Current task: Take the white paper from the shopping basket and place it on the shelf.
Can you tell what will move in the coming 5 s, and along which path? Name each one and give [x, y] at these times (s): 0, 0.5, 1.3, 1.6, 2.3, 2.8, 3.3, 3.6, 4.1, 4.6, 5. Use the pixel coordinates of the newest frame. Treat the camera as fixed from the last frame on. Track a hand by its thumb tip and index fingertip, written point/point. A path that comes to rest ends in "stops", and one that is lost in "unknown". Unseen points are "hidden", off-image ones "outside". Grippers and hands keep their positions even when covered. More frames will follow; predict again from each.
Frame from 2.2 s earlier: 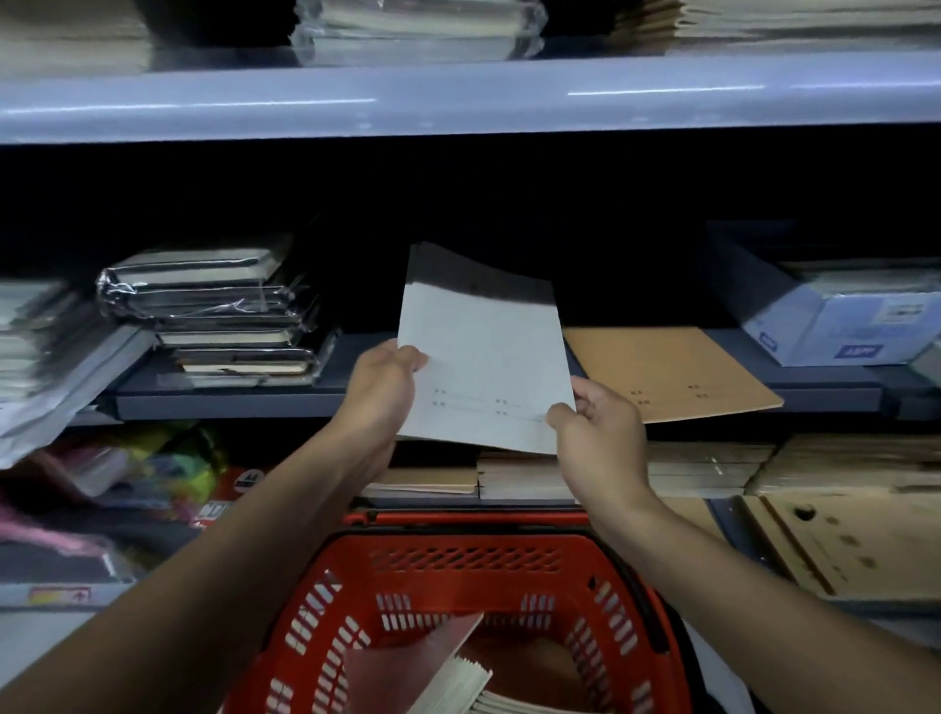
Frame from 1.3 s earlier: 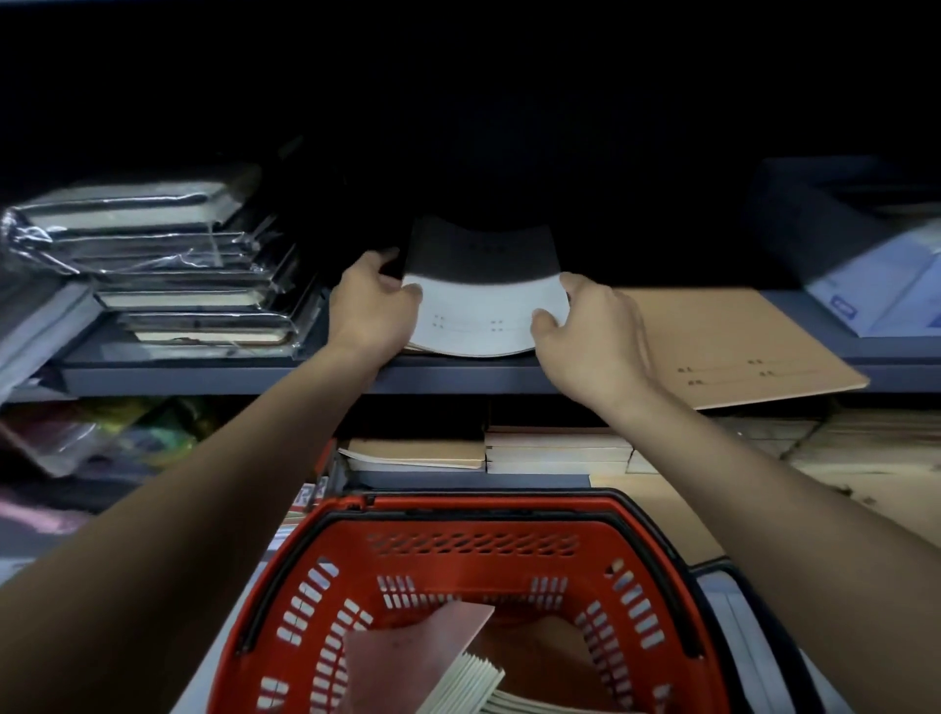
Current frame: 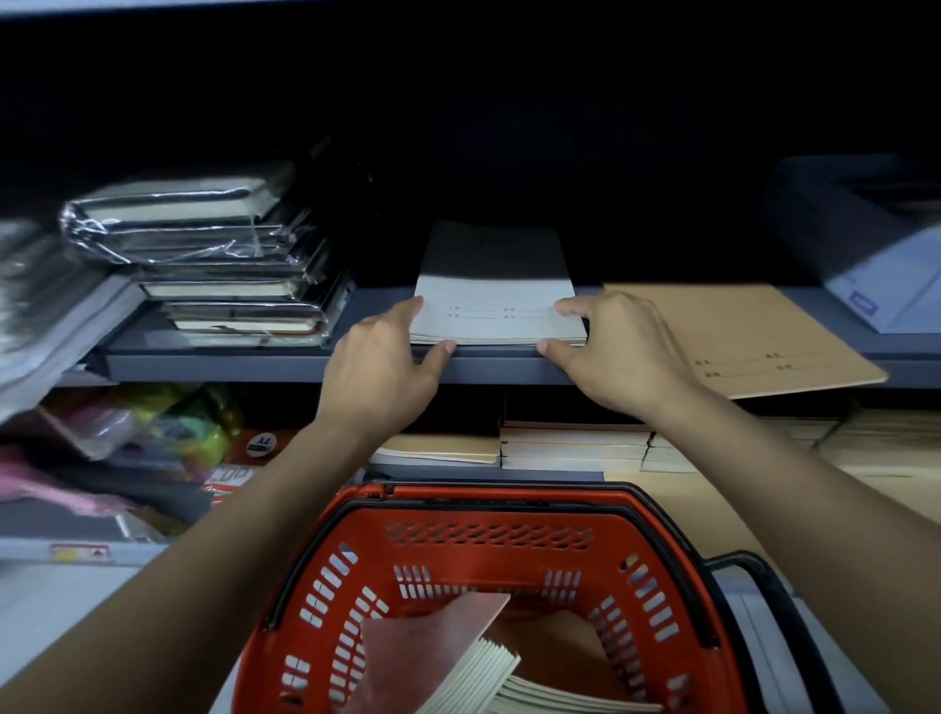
thin bunch of white paper notebooks: [422, 649] [422, 649] [422, 659] [426, 655] [433, 650] [448, 635] [455, 633] [481, 659] [501, 633] [514, 460] [509, 360]
left hand: [450, 335]/[414, 292] [376, 431]/[364, 388] [383, 628]/[381, 635] [374, 664]/[366, 684] [387, 671]/[402, 673] [370, 672]/[393, 667] [387, 661]/[414, 644] [412, 678]/[422, 671] [391, 661]/[407, 648] [404, 477]/[423, 474] [422, 365]/[434, 367]
right hand: [541, 335]/[565, 292] [541, 384]/[545, 339] [482, 583]/[496, 577] [479, 606]/[496, 629] [478, 617]/[487, 613] [507, 617]/[491, 635] [533, 627]/[526, 644] [579, 650]/[566, 664] [658, 692]/[647, 676] [687, 543]/[717, 573] [624, 422]/[638, 456]

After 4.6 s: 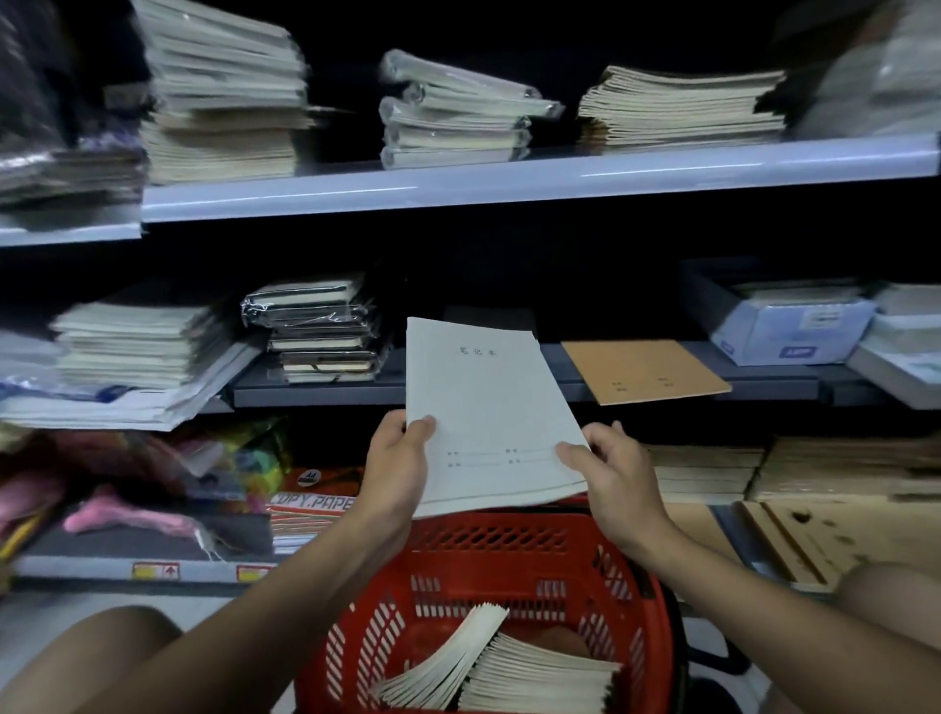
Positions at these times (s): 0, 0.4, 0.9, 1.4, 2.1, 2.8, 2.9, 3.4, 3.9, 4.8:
thin bunch of white paper notebooks: [485, 415] [488, 374] [486, 334] [476, 333] [482, 338] stops
left hand: [428, 422]/[438, 425] [438, 377]/[444, 380] [440, 327]/[447, 334] [440, 325]/[441, 334] [461, 367]/[436, 341] [458, 368]/[431, 341] [451, 371]/[431, 343] [424, 410]/[416, 375] [432, 515]/[434, 486] [386, 674]/[381, 679]
right hand: [565, 439]/[596, 474] [550, 402]/[568, 431] [534, 351]/[545, 374] [521, 336]/[534, 359] [498, 361]/[527, 343] [505, 367]/[529, 342] [507, 368]/[529, 343] [531, 405]/[540, 376] [522, 498]/[523, 489] [472, 589]/[479, 600]

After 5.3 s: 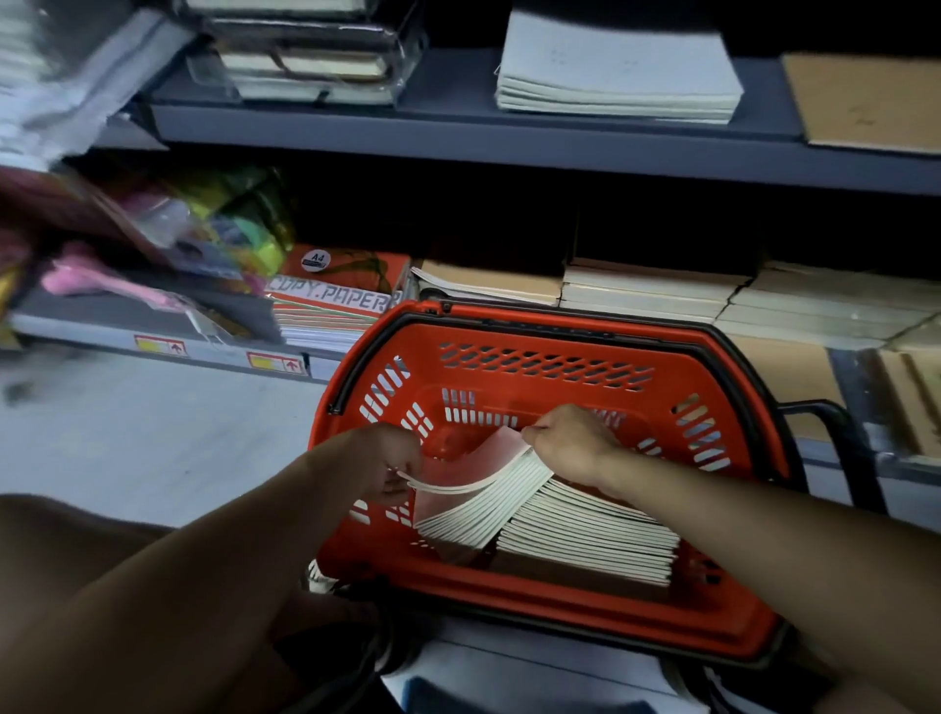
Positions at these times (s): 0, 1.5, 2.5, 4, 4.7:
thin bunch of white paper notebooks: [468, 465] [524, 451] [592, 229] [620, 5] [613, 19]
left hand: [414, 485]/[419, 473] [480, 538]/[505, 483] [517, 387]/[520, 269] [532, 26]/outside [546, 62]/[512, 4]
right hand: [522, 428]/[549, 456] [644, 479]/[625, 490] [787, 373]/[748, 343] [730, 23]/[710, 42] [664, 82]/[713, 30]

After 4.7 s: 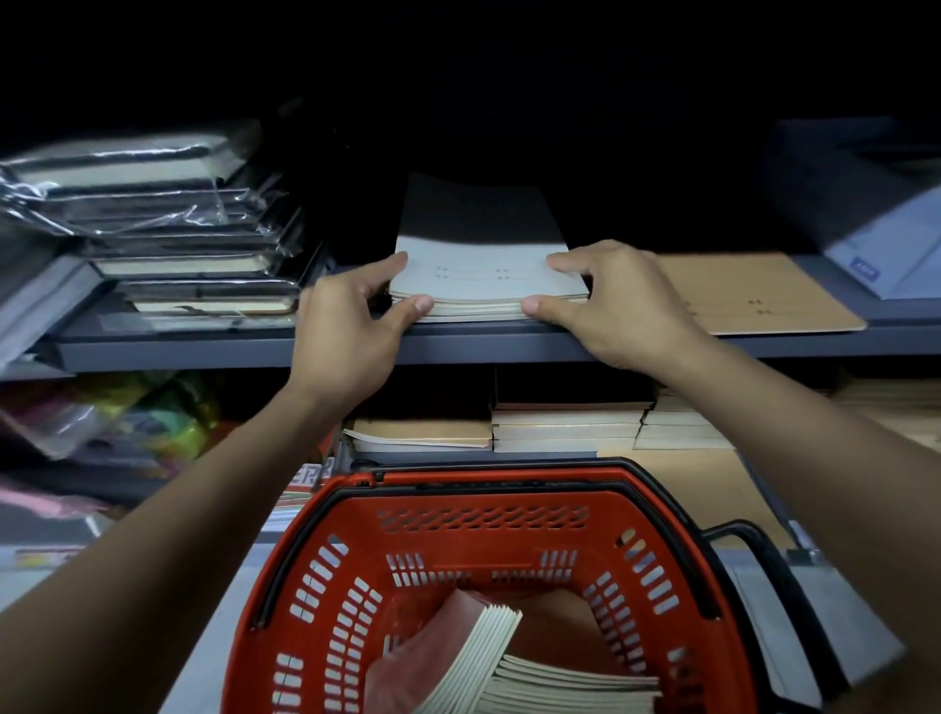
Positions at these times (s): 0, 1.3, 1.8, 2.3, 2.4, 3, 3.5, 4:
thin bunch of white paper notebooks: [425, 652] [425, 652] [425, 652] [425, 652] [425, 652] [429, 656] [443, 644] [448, 627]
left hand: [427, 294]/[395, 250] [417, 382]/[392, 310] [428, 480]/[424, 435] [409, 608]/[409, 616] [402, 633]/[402, 640] [388, 709]/[371, 705] [383, 679]/[378, 671] [370, 673]/[384, 652]
right hand: [525, 298]/[556, 252] [561, 356]/[585, 290] [520, 463]/[522, 421] [473, 584]/[480, 569] [469, 600]/[479, 586] [481, 600]/[504, 623] [491, 593]/[500, 614] [514, 610]/[508, 623]

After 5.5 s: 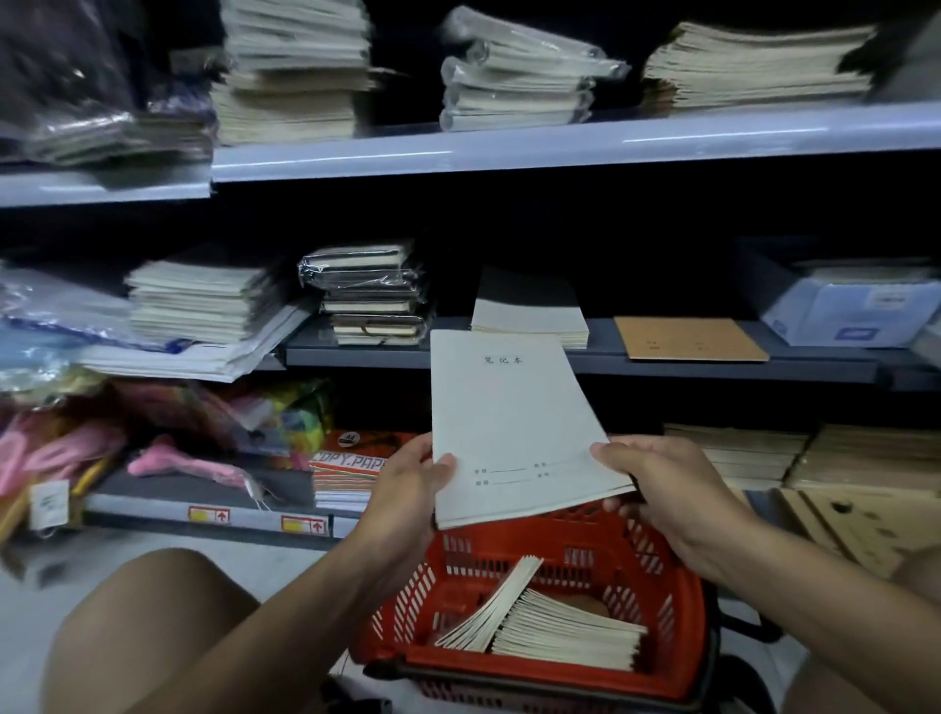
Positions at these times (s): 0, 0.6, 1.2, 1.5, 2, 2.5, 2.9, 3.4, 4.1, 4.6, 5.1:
thin bunch of white paper notebooks: [515, 427] [530, 348] [526, 284] [525, 287] [525, 301] stops
left hand: [449, 465]/[461, 446] [467, 381]/[489, 348] [475, 305]/[482, 292] [483, 290]/[482, 284] [491, 301]/[476, 293] [492, 322]/[477, 302] [491, 321]/[479, 301] [474, 345]/[470, 311] [474, 450]/[481, 428] [455, 549]/[462, 558] [444, 637]/[434, 638]
right hand: [592, 452]/[581, 457] [596, 391]/[591, 375] [577, 301]/[572, 297] [573, 299]/[580, 312] [572, 308]/[573, 310] [550, 327]/[574, 306] [551, 328]/[575, 306] [565, 347]/[582, 314] [553, 450]/[555, 418] [528, 535]/[531, 526] [513, 551]/[523, 559]

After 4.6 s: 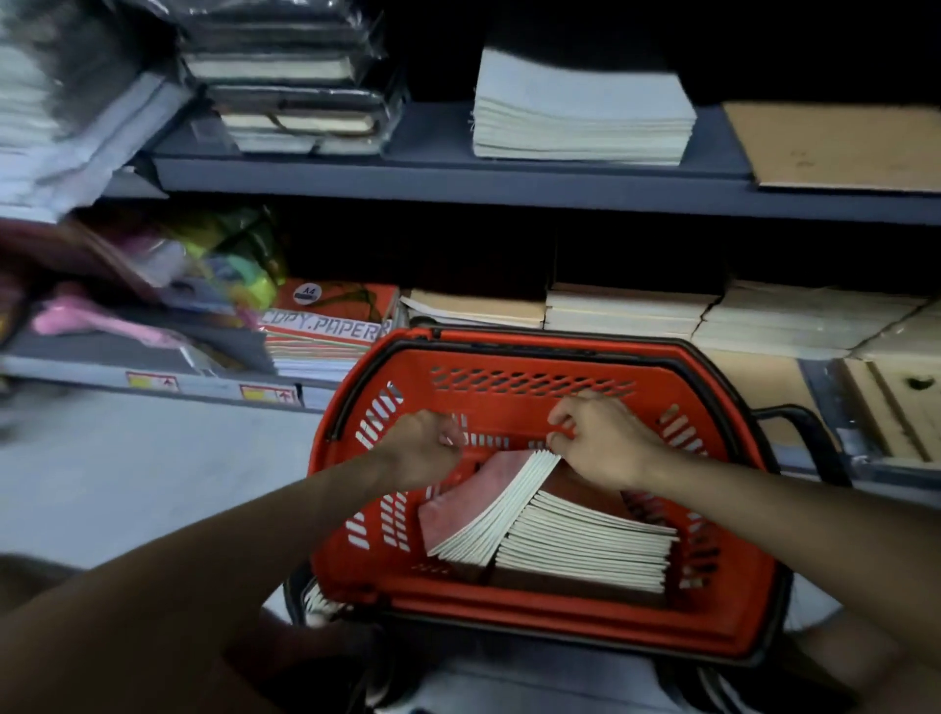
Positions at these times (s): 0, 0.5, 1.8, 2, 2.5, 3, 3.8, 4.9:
thin bunch of white paper notebooks: [473, 498] [478, 493] [529, 452] [538, 450] [538, 415] [609, 200] [620, 15] [587, 31]
left hand: [450, 449]/[459, 458] [439, 529]/[427, 528] [490, 485]/[503, 467] [491, 490]/[500, 467] [470, 499]/[486, 447] [474, 346]/[490, 242] [493, 92]/[451, 21] [513, 55]/[501, 4]
right hand: [546, 436]/[549, 421] [523, 448]/[533, 451] [614, 464]/[605, 466] [635, 454]/[618, 465] [687, 424]/[659, 420] [786, 345]/[758, 338] [716, 115]/[717, 74] [666, 65]/[660, 79]

